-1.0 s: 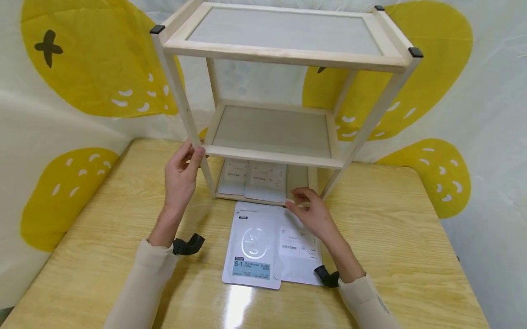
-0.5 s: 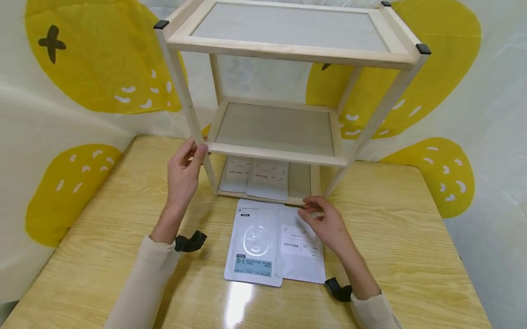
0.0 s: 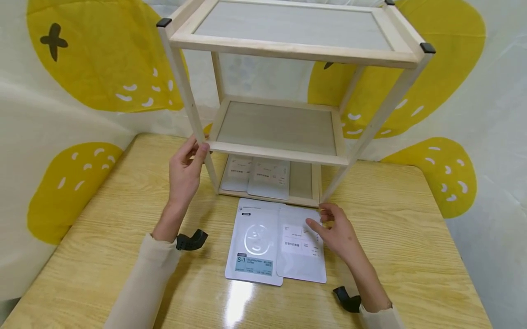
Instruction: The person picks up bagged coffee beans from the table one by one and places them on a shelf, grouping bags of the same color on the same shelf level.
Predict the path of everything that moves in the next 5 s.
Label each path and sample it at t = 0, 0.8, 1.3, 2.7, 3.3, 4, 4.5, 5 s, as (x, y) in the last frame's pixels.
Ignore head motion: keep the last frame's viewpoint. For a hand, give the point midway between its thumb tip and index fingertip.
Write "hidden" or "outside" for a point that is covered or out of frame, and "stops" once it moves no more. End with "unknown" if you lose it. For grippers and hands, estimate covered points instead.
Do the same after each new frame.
white coffee bag with pink label: (301, 242) (301, 242) (301, 241) (303, 239) (299, 218) (291, 194) (289, 183) (293, 178)
right hand: (319, 214) (312, 226) (311, 226) (305, 228) (308, 205) (302, 186) (304, 175) (309, 168)

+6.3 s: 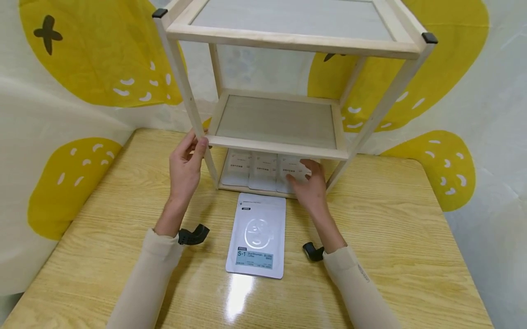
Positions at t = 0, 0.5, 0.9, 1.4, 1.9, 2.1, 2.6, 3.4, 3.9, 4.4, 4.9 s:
white coffee bag with blue S-1 label: (258, 234) (258, 234) (258, 234) (258, 234) (258, 234) (258, 234) (257, 235) (261, 218) (264, 205) (263, 195) (263, 182)
right hand: (300, 168) (296, 183) (295, 192) (288, 209) (278, 218) (275, 219) (272, 224) (274, 209) (278, 200) (279, 191) (279, 180)

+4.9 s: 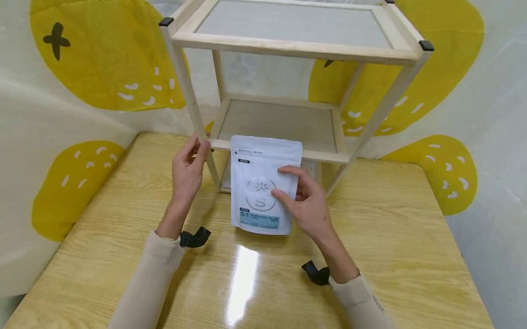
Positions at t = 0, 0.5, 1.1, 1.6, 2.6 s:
white coffee bag with blue S-1 label: (264, 185) (265, 169) (266, 151) (265, 134) (249, 121)
right hand: (280, 183) (282, 164) (284, 140) (285, 119) (271, 105)

